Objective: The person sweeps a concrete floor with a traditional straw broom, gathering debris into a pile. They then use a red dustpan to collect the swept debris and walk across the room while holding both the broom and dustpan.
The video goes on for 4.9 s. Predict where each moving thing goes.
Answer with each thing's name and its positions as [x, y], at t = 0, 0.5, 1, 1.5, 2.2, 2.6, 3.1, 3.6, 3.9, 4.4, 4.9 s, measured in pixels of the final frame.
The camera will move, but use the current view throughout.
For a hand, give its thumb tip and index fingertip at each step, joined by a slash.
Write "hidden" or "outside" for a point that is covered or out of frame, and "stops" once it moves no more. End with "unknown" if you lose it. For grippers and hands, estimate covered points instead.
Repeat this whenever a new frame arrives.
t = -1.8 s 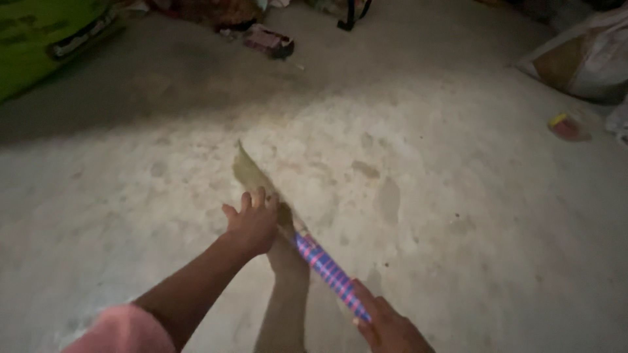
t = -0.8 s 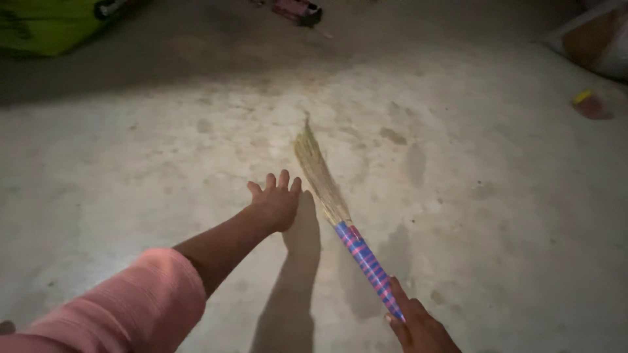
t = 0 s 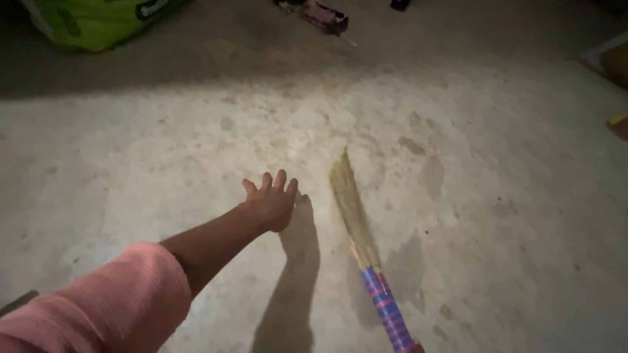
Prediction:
straw broom with blue and pink handle: [376, 281] [310, 224] [360, 198] [285, 228] [338, 168] [298, 183] [274, 176] [308, 152] [277, 170] [241, 196] [286, 131]
left hand: [287, 210]/[293, 179] [278, 216]/[286, 175] [268, 219]/[281, 174] [270, 217]/[277, 175] [247, 219]/[257, 175] [236, 217]/[244, 178] [219, 218]/[227, 178] [210, 209]/[208, 174] [212, 202]/[207, 170] [209, 205]/[198, 170] [180, 215]/[171, 202]
right hand: [383, 342]/[388, 302] [355, 300]/[357, 261] [385, 262]/[394, 231] [328, 287]/[328, 250] [359, 217]/[367, 191] [330, 235]/[333, 206] [317, 227]/[319, 197] [340, 197]/[343, 171] [328, 213]/[323, 182] [311, 223]/[302, 197] [326, 166]/[323, 139]

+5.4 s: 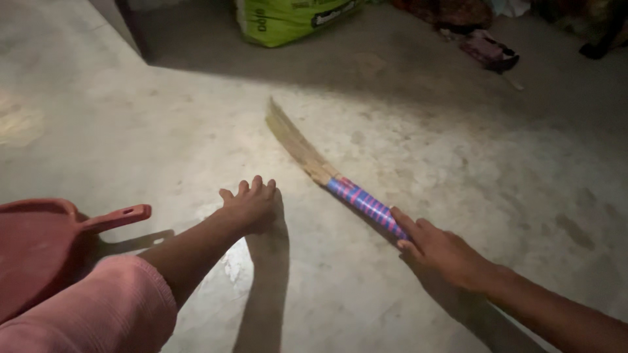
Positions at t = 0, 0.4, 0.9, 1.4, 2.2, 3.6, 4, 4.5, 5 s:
straw broom with blue and pink handle: [345, 191] [331, 205] [337, 203] [337, 195] [336, 205] [341, 218] [356, 216] [382, 217] [380, 217]
red plastic dustpan: [29, 250] [29, 250] [29, 250] [29, 250] outside [180, 263] [227, 260] [233, 264] [236, 280]
left hand: [268, 213]/[270, 184] [253, 224]/[254, 203] [251, 249]/[243, 206] [230, 256]/[222, 208] [195, 223]/[195, 212] [208, 133]/[195, 133] [149, 172]/[136, 181] [180, 217]/[157, 210] [226, 228]/[204, 228]
right hand: [398, 242]/[396, 208] [399, 254]/[389, 218] [395, 258]/[394, 224] [392, 250]/[390, 217] [393, 258]/[392, 227] [401, 271]/[401, 238] [417, 277]/[414, 241] [440, 283]/[439, 248] [439, 283]/[437, 248]

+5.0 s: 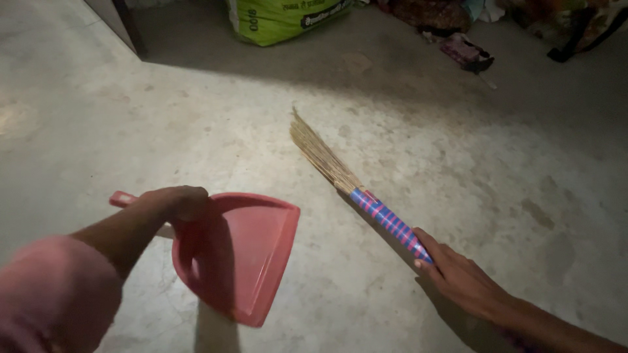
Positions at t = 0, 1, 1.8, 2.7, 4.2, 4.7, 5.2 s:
straw broom with blue and pink handle: [366, 203] [410, 192] [342, 234] [395, 189] [423, 216] [363, 242] [317, 258]
red plastic dustpan: [235, 253] [210, 204] [210, 204] [198, 199] [183, 213] [188, 216] [209, 219]
left hand: [221, 216]/[200, 217] [168, 183]/[159, 188] [172, 185]/[157, 193] [161, 188]/[147, 187] [135, 199]/[122, 203] [137, 206]/[125, 204] [159, 214]/[151, 207]
right hand: [419, 260]/[418, 230] [441, 251]/[451, 223] [394, 300]/[396, 265] [428, 251]/[437, 222] [452, 291]/[467, 267] [408, 322]/[418, 288] [376, 338]/[375, 290]

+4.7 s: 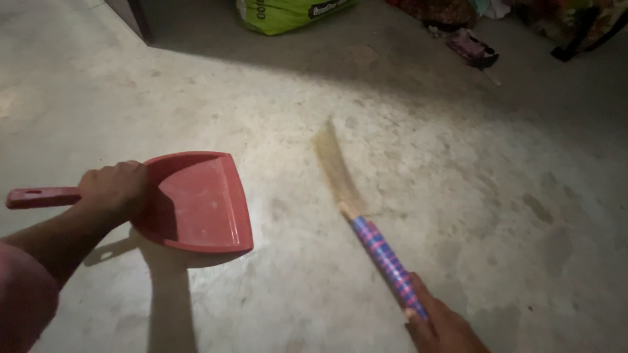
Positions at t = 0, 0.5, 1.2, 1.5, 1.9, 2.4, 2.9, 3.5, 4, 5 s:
straw broom with blue and pink handle: [367, 232] [323, 246] [400, 214] [348, 210] [312, 237] [336, 189] [360, 179] [294, 236] [331, 177] [279, 233]
red plastic dustpan: [194, 203] [216, 207] [216, 206] [215, 206] [218, 208] [221, 209] [206, 211] [195, 208] [183, 205] [172, 203]
left hand: [144, 192]/[132, 189] [166, 200]/[158, 193] [165, 193]/[160, 196] [169, 197]/[160, 197] [167, 196]/[163, 196] [167, 199]/[164, 197] [154, 207]/[149, 202] [151, 209]/[138, 202] [141, 217]/[123, 203] [127, 214]/[107, 207]
right hand: [410, 311]/[420, 278] [381, 324]/[379, 278] [429, 284]/[440, 252] [386, 281]/[391, 246] [368, 305]/[365, 265] [382, 257]/[385, 221] [391, 235]/[399, 207] [353, 300]/[349, 257] [372, 238]/[375, 200] [336, 288]/[335, 255]

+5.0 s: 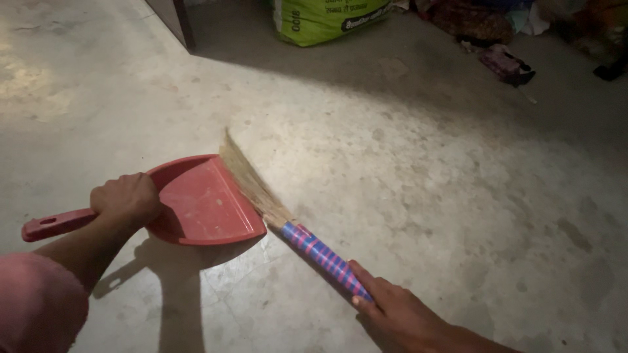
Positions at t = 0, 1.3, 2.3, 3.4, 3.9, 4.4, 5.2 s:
straw broom with blue and pink handle: [301, 238] [316, 206] [347, 164] [272, 238] [291, 203] [325, 158] [351, 113]
red plastic dustpan: [201, 201] [186, 201] [166, 207] [159, 208] [191, 194] [243, 165] [278, 131]
left hand: [160, 208]/[142, 201] [148, 218]/[126, 202] [133, 248]/[100, 216] [136, 247]/[102, 220] [161, 233]/[136, 209] [209, 195]/[188, 177] [238, 129]/[226, 130]
right hand: [356, 298]/[355, 265] [361, 263]/[363, 230] [375, 217]/[383, 192] [334, 291]/[326, 253] [353, 263]/[347, 226] [374, 222]/[372, 188] [388, 173]/[392, 149]

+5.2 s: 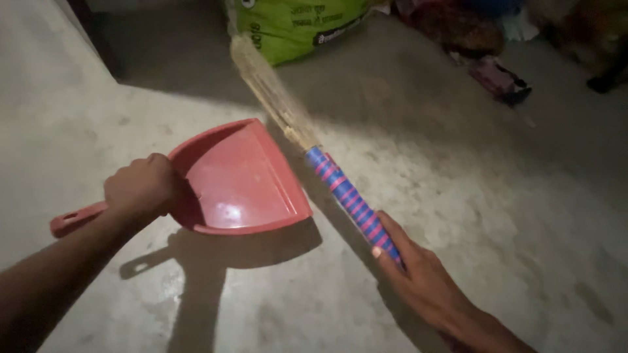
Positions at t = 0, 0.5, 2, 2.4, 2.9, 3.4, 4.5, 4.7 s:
straw broom with blue and pink handle: [324, 166] [346, 133] [319, 97] [268, 90] [184, 26] outside outside outside
red plastic dustpan: [235, 179] [247, 151] [227, 146] [189, 128] [151, 91] [125, 66] [84, 33] [82, 33]
left hand: [181, 185]/[166, 185] [188, 163]/[173, 153] [165, 144]/[161, 159] [129, 131]/[129, 150] [93, 108]/[108, 131] [82, 92]/[98, 109] [38, 47]/[48, 66] [40, 48]/[49, 66]
right hand: [374, 250]/[377, 210] [400, 223]/[405, 185] [356, 176]/[370, 142] [302, 151]/[315, 123] [213, 76]/[234, 64] [188, 39]/[204, 29] outside outside

